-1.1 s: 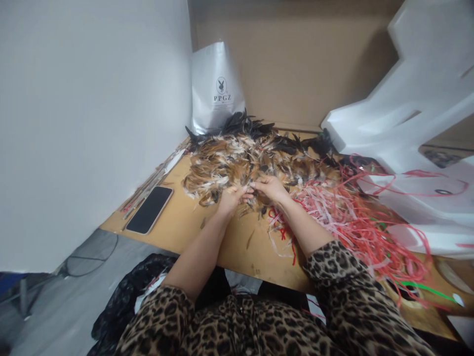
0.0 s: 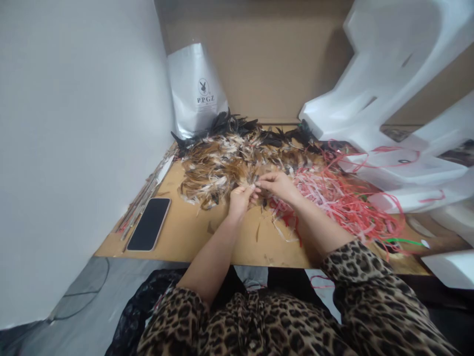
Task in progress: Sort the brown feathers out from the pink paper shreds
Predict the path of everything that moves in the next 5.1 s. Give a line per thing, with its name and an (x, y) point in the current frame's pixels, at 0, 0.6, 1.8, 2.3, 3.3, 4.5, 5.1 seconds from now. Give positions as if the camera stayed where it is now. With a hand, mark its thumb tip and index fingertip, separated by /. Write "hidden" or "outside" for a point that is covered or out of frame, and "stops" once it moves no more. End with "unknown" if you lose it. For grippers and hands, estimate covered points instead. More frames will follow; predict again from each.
brown feather bundle: (253, 180) (266, 192) (270, 193) (268, 190) (267, 192) (280, 191) (267, 194)
left hand: (255, 185)/(257, 189) (269, 203)/(270, 208) (260, 192)/(261, 192) (259, 192)/(261, 191) (253, 188)/(256, 187) (272, 201)/(270, 205) (258, 189)/(258, 191)
right hand: (257, 183)/(257, 186) (264, 198)/(269, 203) (278, 204)/(275, 203) (275, 189)/(274, 190) (282, 191)/(275, 189) (278, 191)/(275, 192) (271, 201)/(264, 199)

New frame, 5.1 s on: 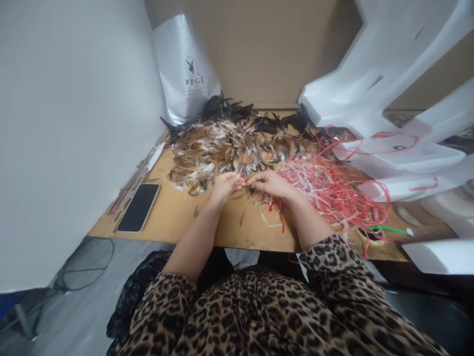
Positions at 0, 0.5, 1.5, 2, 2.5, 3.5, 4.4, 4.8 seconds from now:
brown feather bundle: (250, 180) (257, 187) (256, 185) (251, 174) (250, 174) (252, 177) stops
left hand: (242, 175)/(242, 177) (258, 197)/(255, 202) (255, 193)/(254, 198) (245, 176)/(244, 180) (248, 179)/(247, 184) (241, 174)/(245, 174) (249, 180)/(249, 184) (245, 176)/(247, 177)
right hand: (253, 186)/(247, 185) (252, 181)/(252, 182) (252, 182)/(252, 184) (245, 178)/(245, 181) (246, 178)/(246, 179) (249, 178)/(250, 178) (253, 171)/(255, 172) (251, 176)/(251, 177)

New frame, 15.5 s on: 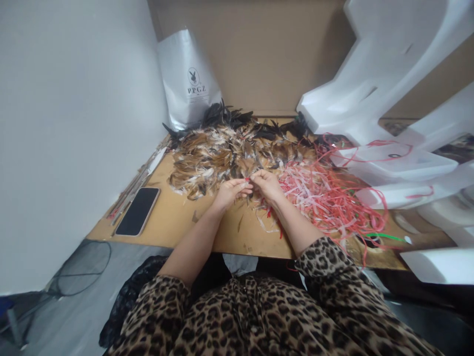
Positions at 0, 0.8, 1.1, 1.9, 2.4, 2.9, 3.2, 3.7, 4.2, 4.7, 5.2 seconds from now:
brown feather bundle: (249, 174) (249, 174) (249, 173) (279, 151) (291, 149) (290, 151) (289, 152) hidden hidden hidden hidden
brown and white feather: hidden hidden hidden hidden hidden hidden hidden (276, 158) (263, 163) (247, 170) (237, 179)
left hand: (248, 184)/(248, 182) (247, 185)/(248, 184) (250, 187)/(249, 185) (248, 184)/(246, 180) (248, 185)/(247, 183) (247, 185)/(247, 184) (246, 183)/(245, 182) (236, 177)/(237, 177) (231, 175)/(233, 175) (228, 173)/(229, 173) (230, 176)/(231, 177)
right hand: (250, 177)/(253, 179) (249, 179)/(251, 180) (247, 181)/(252, 184) (287, 149)/(288, 154) (297, 155)/(297, 158) unknown

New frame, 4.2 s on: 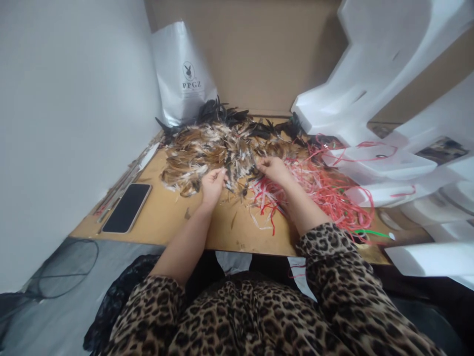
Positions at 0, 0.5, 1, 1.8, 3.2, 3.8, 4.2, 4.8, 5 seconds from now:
brown and white feather: (257, 160) (242, 167) (232, 176) (234, 176) (233, 178) (234, 177) (234, 177) (233, 174) (233, 169)
left hand: (225, 171)/(227, 171) (222, 169)/(223, 170) (224, 172)/(225, 174) (233, 177)/(231, 177) (231, 177)/(229, 178) (228, 176)/(226, 176) stops
right hand: (259, 167)/(258, 169) (246, 172)/(244, 173) (233, 180)/(236, 181) (235, 176)/(236, 176) (235, 176)/(238, 175) (237, 176)/(240, 175) (236, 176)/(237, 173) (233, 175)/(236, 176) (237, 169)/(241, 170)

